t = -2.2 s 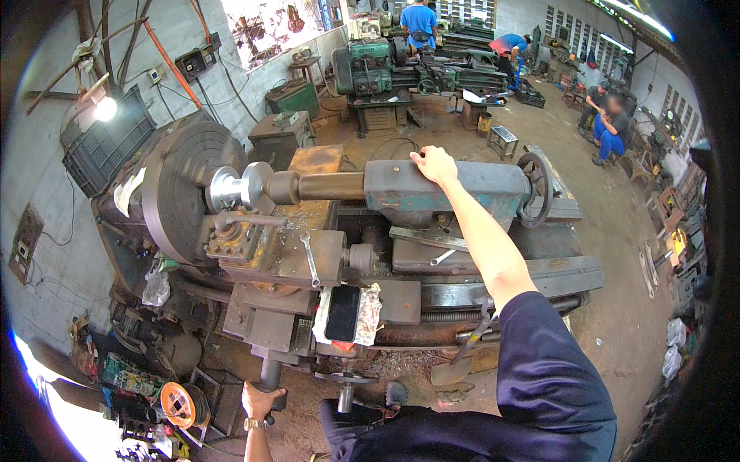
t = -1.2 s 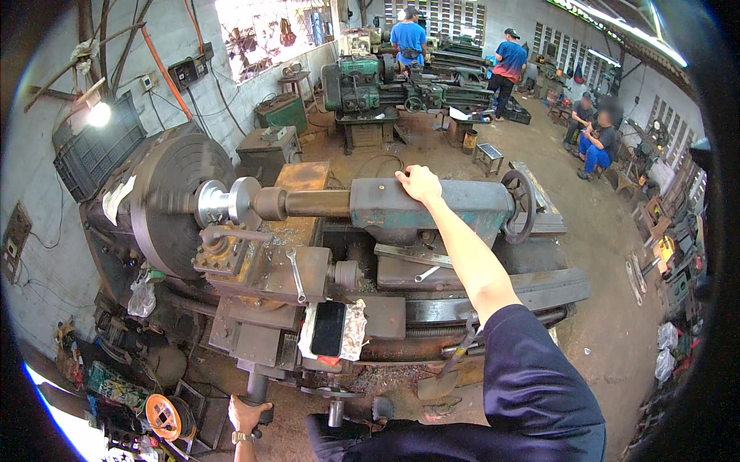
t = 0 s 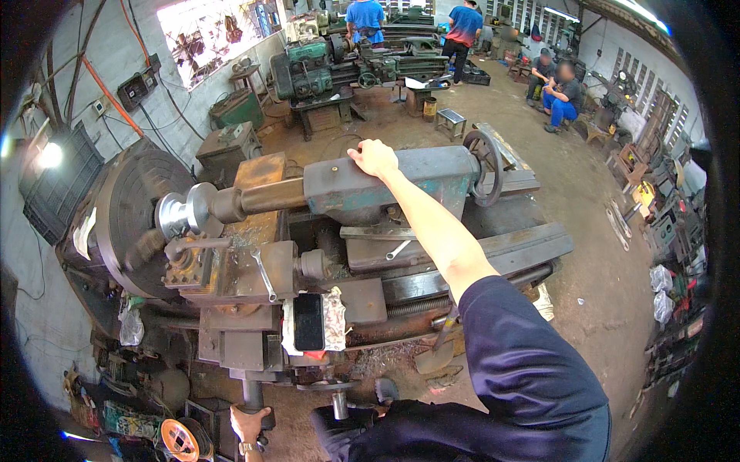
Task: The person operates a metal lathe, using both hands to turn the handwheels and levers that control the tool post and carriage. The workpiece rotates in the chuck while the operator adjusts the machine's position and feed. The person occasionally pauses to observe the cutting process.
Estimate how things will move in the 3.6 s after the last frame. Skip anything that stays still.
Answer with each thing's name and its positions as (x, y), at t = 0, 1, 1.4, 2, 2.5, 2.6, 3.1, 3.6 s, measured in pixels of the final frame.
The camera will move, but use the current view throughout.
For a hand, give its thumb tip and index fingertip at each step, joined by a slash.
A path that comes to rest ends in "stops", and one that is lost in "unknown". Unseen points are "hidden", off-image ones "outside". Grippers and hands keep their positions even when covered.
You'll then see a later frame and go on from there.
left hand: (269, 412)/(234, 407) (260, 406)/(240, 401) (266, 402)/(242, 399) (257, 406)/(231, 393) (266, 408)/(241, 406) stops

